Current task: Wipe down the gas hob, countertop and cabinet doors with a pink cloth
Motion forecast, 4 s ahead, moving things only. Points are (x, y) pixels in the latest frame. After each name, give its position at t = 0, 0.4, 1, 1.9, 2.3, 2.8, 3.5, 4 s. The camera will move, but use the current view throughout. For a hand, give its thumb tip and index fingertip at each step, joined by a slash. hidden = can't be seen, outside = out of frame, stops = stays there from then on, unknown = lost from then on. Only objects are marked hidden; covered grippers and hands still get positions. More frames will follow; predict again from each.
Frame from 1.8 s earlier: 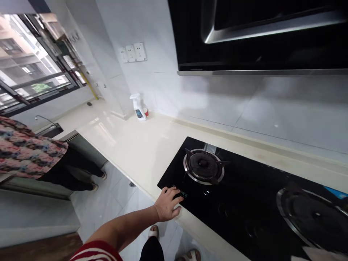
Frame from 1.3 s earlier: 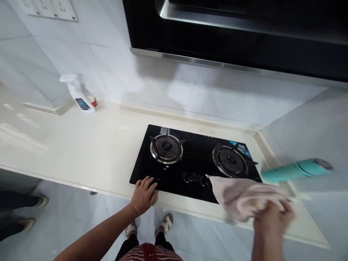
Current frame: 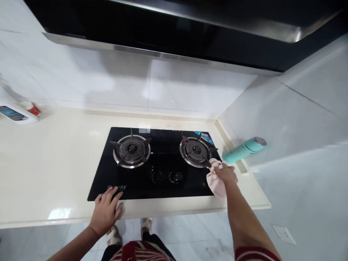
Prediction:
pink cloth: hidden (201, 190) (169, 164) (156, 172) (168, 161) (172, 166) (190, 184) (144, 196)

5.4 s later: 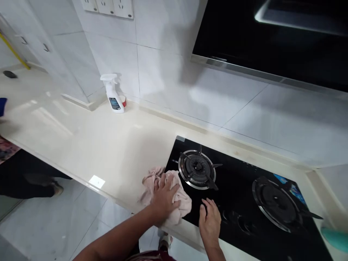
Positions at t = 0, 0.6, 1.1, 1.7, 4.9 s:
pink cloth: (169, 194) (169, 139) (182, 139) (152, 162) (153, 163)
left hand: (180, 204)/(179, 186) (176, 140)/(177, 135) (197, 145)/(199, 141) (164, 171)/(166, 164) (161, 175)/(160, 157)
right hand: (203, 207)/(202, 200) (196, 201)/(199, 197) (195, 202)/(200, 198) (198, 204)/(202, 199) unknown

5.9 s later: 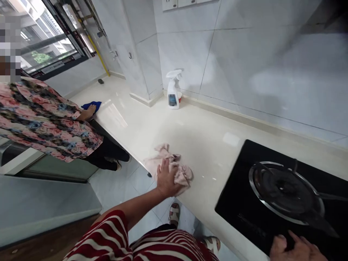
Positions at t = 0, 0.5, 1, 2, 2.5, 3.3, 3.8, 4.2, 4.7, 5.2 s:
pink cloth: (170, 167) (204, 189) (199, 180) (145, 153) (201, 202) (145, 150) (186, 178) (212, 198) (285, 233) (262, 216)
left hand: (184, 185)/(178, 168) (202, 186)/(202, 177) (183, 169)/(178, 155) (150, 155)/(146, 148) (203, 226)/(209, 215) (150, 154)/(151, 145) (190, 190)/(193, 182) (213, 199)/(213, 190) (263, 241)/(279, 225) (198, 179)/(194, 168)
right hand: (282, 236)/(286, 230) (281, 235)/(286, 230) (280, 233)/(284, 229) (281, 236)/(284, 232) (281, 232)/(288, 229) (281, 230)/(285, 225) (287, 229)/(289, 222) (291, 230)/(290, 222) outside (244, 207)/(259, 196)

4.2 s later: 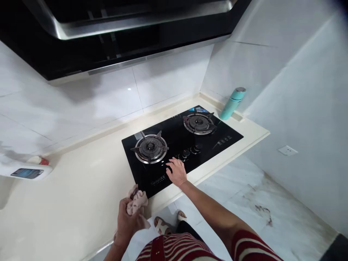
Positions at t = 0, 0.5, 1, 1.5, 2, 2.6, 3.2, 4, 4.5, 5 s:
pink cloth: (137, 206) (167, 172) (159, 177) (188, 174) (211, 163) (172, 157) (198, 166) (203, 142) (195, 142) (194, 140)
left hand: (137, 206)/(133, 200) (168, 188)/(163, 172) (121, 207)/(114, 203) (121, 206)/(115, 201) (122, 205)/(115, 201) (120, 207)/(114, 203) stops
right hand: (168, 167)/(166, 164) (202, 184)/(197, 181) (149, 185)/(149, 169) (184, 179)/(185, 173) (204, 161)/(207, 159) (168, 157)/(169, 145) (204, 169)/(202, 160) (193, 139)/(194, 135) (188, 150)/(186, 149) (185, 144)/(185, 144)

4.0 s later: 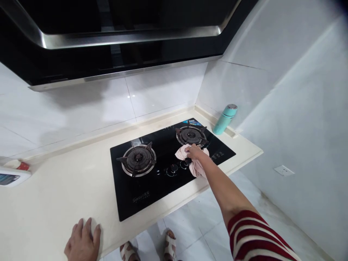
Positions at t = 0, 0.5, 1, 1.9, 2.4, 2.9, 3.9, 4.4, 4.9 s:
pink cloth: (194, 158) (185, 157) (184, 155) (204, 157) (201, 169) (138, 209) (152, 185) (160, 174) (163, 166)
right hand: (184, 154)/(186, 150) (177, 166)/(176, 164) (175, 158)/(176, 159) (195, 161)/(194, 161) (190, 174)/(193, 174) (137, 223)/(141, 222) (156, 172)/(161, 165) (160, 157)/(157, 150) (165, 153)/(167, 150)

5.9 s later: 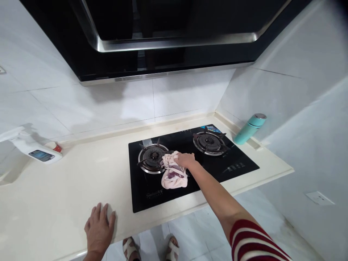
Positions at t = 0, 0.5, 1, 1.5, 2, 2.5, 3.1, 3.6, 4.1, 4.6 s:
pink cloth: (174, 171) (171, 186) (177, 194) (232, 177) (155, 204) (245, 173) (192, 193) (141, 225) (176, 186) (143, 195)
right hand: (175, 160)/(178, 157) (163, 190)/(166, 170) (174, 207)/(178, 193) (222, 177)/(236, 177) (153, 230)/(158, 207) (241, 170)/(254, 170) (177, 205)/(188, 192) (144, 227)/(146, 214) (168, 188)/(172, 174) (130, 205)/(135, 189)

